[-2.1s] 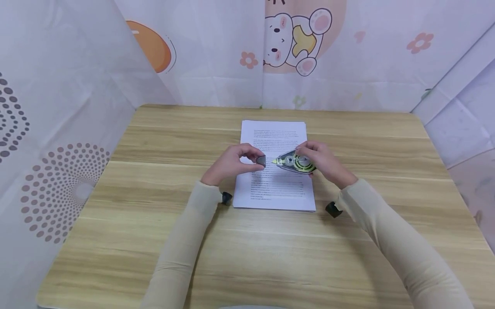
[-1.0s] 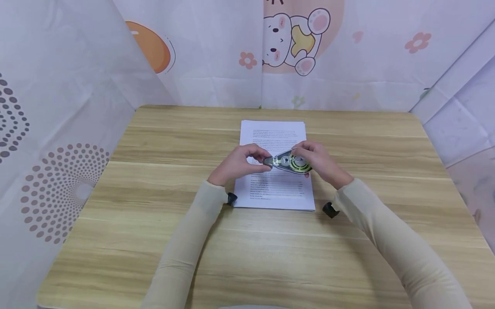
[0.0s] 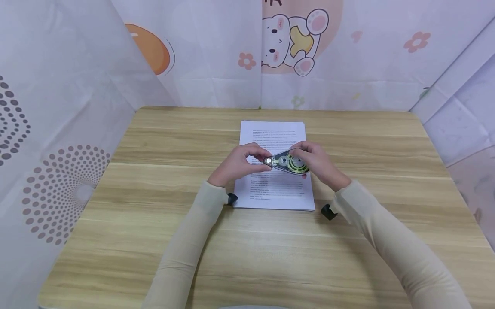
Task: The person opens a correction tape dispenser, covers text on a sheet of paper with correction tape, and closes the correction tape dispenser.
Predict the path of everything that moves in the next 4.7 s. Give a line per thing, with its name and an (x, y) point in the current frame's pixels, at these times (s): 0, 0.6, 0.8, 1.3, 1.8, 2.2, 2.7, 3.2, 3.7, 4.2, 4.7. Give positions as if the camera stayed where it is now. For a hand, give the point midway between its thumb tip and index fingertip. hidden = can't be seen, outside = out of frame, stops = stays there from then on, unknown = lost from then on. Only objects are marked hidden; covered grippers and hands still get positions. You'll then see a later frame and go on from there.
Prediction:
green and gray correction tape dispenser: (289, 162) (288, 163) (288, 163) (287, 165) (288, 166) (292, 164) (297, 163) (302, 164) (307, 163) (316, 161) (334, 153)
small translucent gray cap: (268, 160) (268, 161) (269, 162) (267, 163) (266, 162) (272, 158) (276, 157) (280, 156) (287, 155) (297, 148) (319, 136)
left hand: (270, 165) (270, 164) (270, 164) (268, 165) (267, 165) (261, 164) (254, 173) (253, 180) (251, 182) stops
right hand: (288, 152) (287, 153) (288, 154) (287, 156) (288, 157) (294, 154) (299, 153) (304, 153) (311, 152) (321, 151) (341, 147)

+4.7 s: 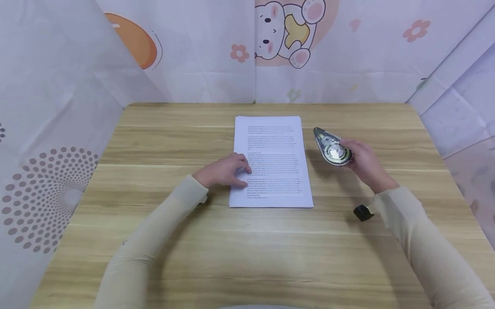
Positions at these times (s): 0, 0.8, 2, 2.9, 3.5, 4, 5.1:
green and gray correction tape dispenser: (333, 149) (349, 143) (353, 141) (348, 140) stops
small translucent gray cap: (317, 131) (337, 126) (343, 125) (340, 125) stops
right hand: (339, 142) (356, 137) stops

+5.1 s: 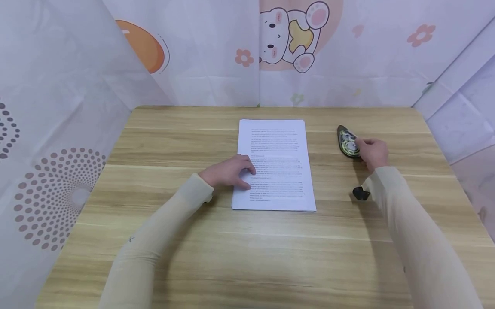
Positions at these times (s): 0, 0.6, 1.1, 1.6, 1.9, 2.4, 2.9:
left hand: (250, 182) (249, 182) (251, 182) (254, 158) (256, 135) (262, 107) unknown
right hand: (360, 140) (363, 139) (379, 132) (343, 121) (318, 117) (296, 109) unknown

